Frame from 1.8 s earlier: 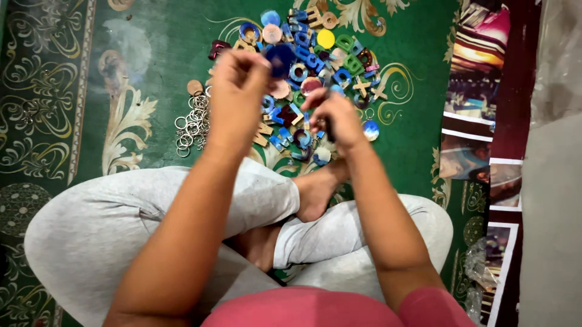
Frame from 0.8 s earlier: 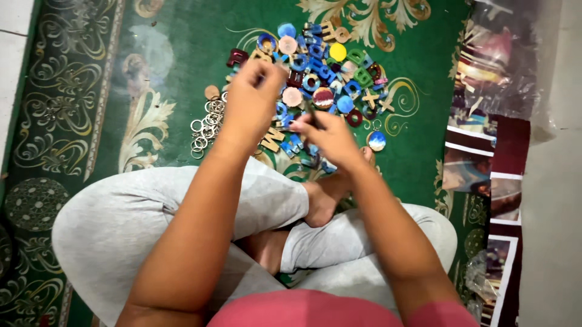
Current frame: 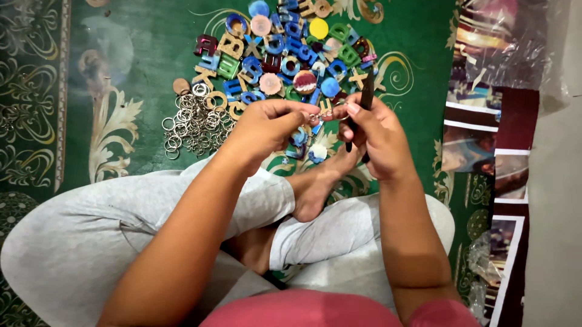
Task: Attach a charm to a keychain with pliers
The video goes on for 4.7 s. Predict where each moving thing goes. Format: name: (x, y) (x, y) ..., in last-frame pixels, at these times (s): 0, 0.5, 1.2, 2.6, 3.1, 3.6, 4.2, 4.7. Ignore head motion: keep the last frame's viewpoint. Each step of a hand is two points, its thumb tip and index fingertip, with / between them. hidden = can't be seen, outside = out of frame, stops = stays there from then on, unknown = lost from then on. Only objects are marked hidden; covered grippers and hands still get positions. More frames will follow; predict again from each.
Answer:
black-handled pliers: (364, 107) (365, 109) (367, 106) (383, 129) (386, 127) (369, 121) (334, 146) (334, 138)
dark blue letter O charm: hidden hidden (284, 111) (304, 130) (304, 130) (291, 121) (277, 116) (278, 120)
metal key ring with chain: (320, 116) (314, 112) (318, 104) (333, 126) (332, 126) (317, 113) (301, 107) (304, 114)
left hand: (308, 119)/(317, 110) (312, 112)/(313, 100) (315, 106)/(316, 90) (332, 127)/(332, 125) (333, 125)/(331, 125) (315, 112)/(314, 111) (296, 106)/(295, 105) (300, 116)/(297, 114)
right hand: (352, 107)/(347, 106) (350, 108)/(348, 107) (336, 115)/(339, 96) (338, 125)/(347, 118) (340, 124)/(345, 115) (355, 129)/(337, 94) (346, 151)/(325, 146) (331, 158)/(327, 143)

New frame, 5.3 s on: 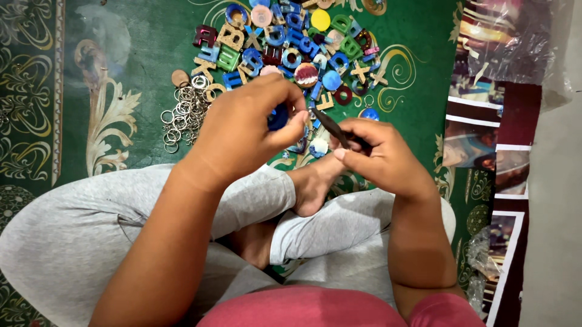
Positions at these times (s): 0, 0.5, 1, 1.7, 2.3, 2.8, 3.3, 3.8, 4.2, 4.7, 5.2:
black-handled pliers: (339, 133) (334, 137) (340, 144) (339, 138) (363, 142) (361, 149) (359, 152) (358, 152) (359, 159) stops
dark blue letter O charm: (278, 116) hidden hidden hidden (304, 92) (314, 120) (315, 129) (312, 131) stops
metal key ring with chain: (308, 111) (310, 118) (316, 130) (315, 135) (332, 151) (327, 159) (333, 149) (333, 144) (330, 145) (329, 136) (330, 140)
left hand: (302, 118)/(296, 113) (308, 117)/(292, 134) (317, 127)/(302, 140) (314, 124)/(300, 148) (317, 110)/(307, 50) (311, 114)/(340, 85) (313, 121)/(348, 100) (311, 122)/(348, 111) (308, 123)/(345, 122) (307, 118)/(324, 108) (308, 120)/(322, 113)
right hand: (336, 151)/(335, 149) (337, 157)/(335, 156) (341, 164)/(341, 163) (339, 154)/(335, 139) (358, 159)/(354, 155) (360, 168)/(354, 161) (359, 171)/(350, 165) (361, 173)/(351, 167) (364, 178)/(350, 176) (362, 172)/(352, 174) (362, 173)/(352, 177)

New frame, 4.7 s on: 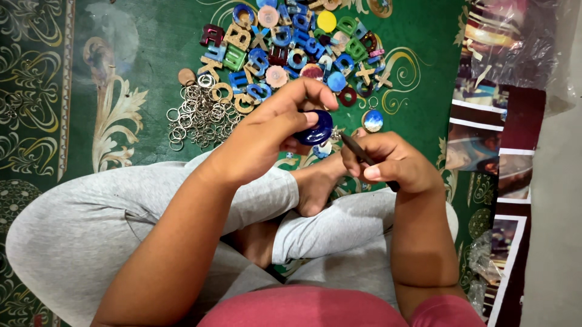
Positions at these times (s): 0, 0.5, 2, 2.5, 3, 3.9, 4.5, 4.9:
black-handled pliers: (363, 156) (363, 159) (381, 221) (378, 215) (372, 193) (378, 180) (356, 140) (347, 133)
dark blue letter O charm: (313, 127) (314, 130) (324, 196) (321, 194) (316, 168) (314, 149) (319, 116) (303, 110)
metal key ring with chain: (335, 136) (335, 140) (346, 223) (342, 213) (343, 187) (348, 154) (337, 110) (328, 105)
left hand: (313, 118)/(331, 108) (315, 120)/(329, 113) (341, 225)/(350, 202) (343, 207)/(352, 201) (338, 197)/(347, 167) (339, 147)/(334, 150) (338, 122)/(330, 100) (324, 102)/(324, 105)
right hand: (367, 173)/(357, 174) (367, 173)/(357, 178) (375, 225)/(378, 207) (375, 215)/(377, 200) (370, 213)/(355, 194) (384, 197)/(368, 201) (345, 152)/(344, 151) (340, 147)/(341, 146)

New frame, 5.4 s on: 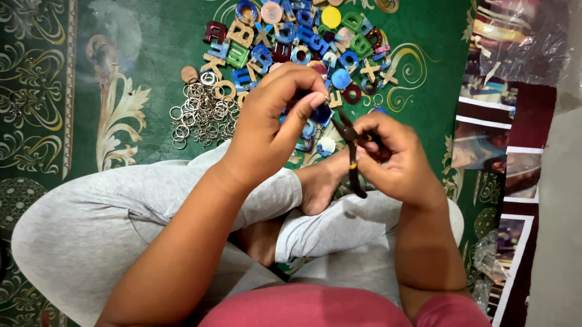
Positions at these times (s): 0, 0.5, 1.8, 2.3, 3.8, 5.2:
black-handled pliers: (353, 145) (355, 140) (353, 138) (336, 115) (410, 93) (345, 98)
dark blue letter O charm: (318, 113) (326, 121) (326, 125) (310, 114) (368, 117) hidden
metal key ring with chain: (327, 99) (333, 108) (333, 114) (306, 96) (370, 103) hidden
left hand: (320, 94)/(323, 97) (331, 108)/(334, 108) (335, 113)/(336, 113) (305, 97)/(307, 101) (281, 83)/(280, 73) (309, 93)/(309, 94)
right hand: (355, 149)/(354, 139) (345, 158)/(355, 140) (343, 154)/(352, 151) (320, 119)/(323, 117) (399, 95)/(390, 100) (321, 99)/(319, 93)

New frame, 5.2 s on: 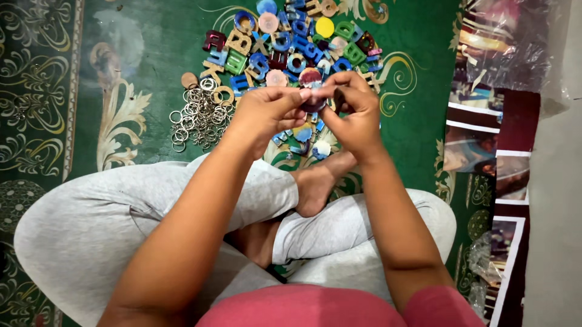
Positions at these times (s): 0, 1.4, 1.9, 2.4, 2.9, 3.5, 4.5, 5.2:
black-handled pliers: (339, 98) (364, 94) (380, 88) (374, 95) (364, 92) (365, 91) (375, 97) (381, 93)
purple and blue letter C charm: (312, 98) (330, 78) (346, 72) (342, 79) (332, 89) (335, 91) (322, 93) (313, 100)
metal key ring with chain: hidden hidden hidden hidden (290, 83) (304, 86) (330, 82) (352, 71)
left hand: (306, 93)/(306, 95) (239, 34)/(228, 72) (225, 103)/(223, 105) (252, 89)/(245, 92) (289, 76)/(286, 88) (304, 69)/(313, 76) (322, 91)/(332, 62) (328, 95)/(346, 60)
right hand: (317, 100)/(315, 93) (341, 82)/(347, 75) (356, 76)/(360, 71) (352, 80)/(356, 75) (339, 83)/(341, 74) (343, 87)/(342, 78) (343, 89)/(342, 72) (347, 83)/(363, 70)

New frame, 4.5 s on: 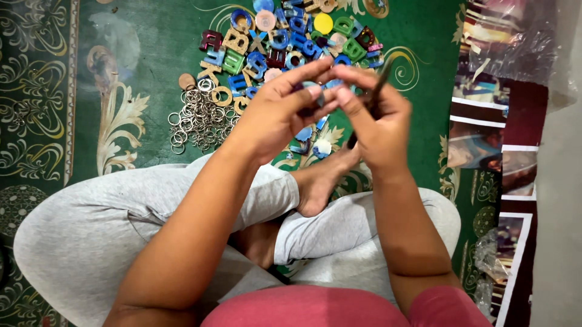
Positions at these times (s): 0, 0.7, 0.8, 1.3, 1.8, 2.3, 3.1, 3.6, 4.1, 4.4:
black-handled pliers: (374, 98) (381, 93) (384, 93) (398, 94) (389, 97) (390, 99) (386, 100) (369, 101) (362, 120) (352, 122)
purple and blue letter C charm: (320, 94) (310, 102) (310, 103) (292, 93) (302, 107) (304, 108) (304, 107) (289, 89) stops
metal key ring with chain: (327, 84) (350, 71) (350, 71) (330, 90) (344, 101) (345, 100) (343, 100) (319, 79) stops
left hand: (320, 92)/(330, 62) (325, 97)/(343, 61) (326, 97)/(343, 60) (303, 86)/(324, 81) (339, 109)/(338, 103) (337, 102)/(340, 97) (341, 100)/(339, 98) (314, 74)/(316, 83) (311, 74)/(311, 79) (314, 77)/(313, 83)
right hand: (341, 90)/(340, 73) (345, 84)/(361, 70) (349, 83)/(363, 71) (356, 94)/(361, 81) (350, 102)/(363, 88) (346, 102)/(366, 86) (345, 102)/(368, 89) (357, 116)/(350, 94) (358, 117)/(332, 111) (353, 130)/(332, 109)

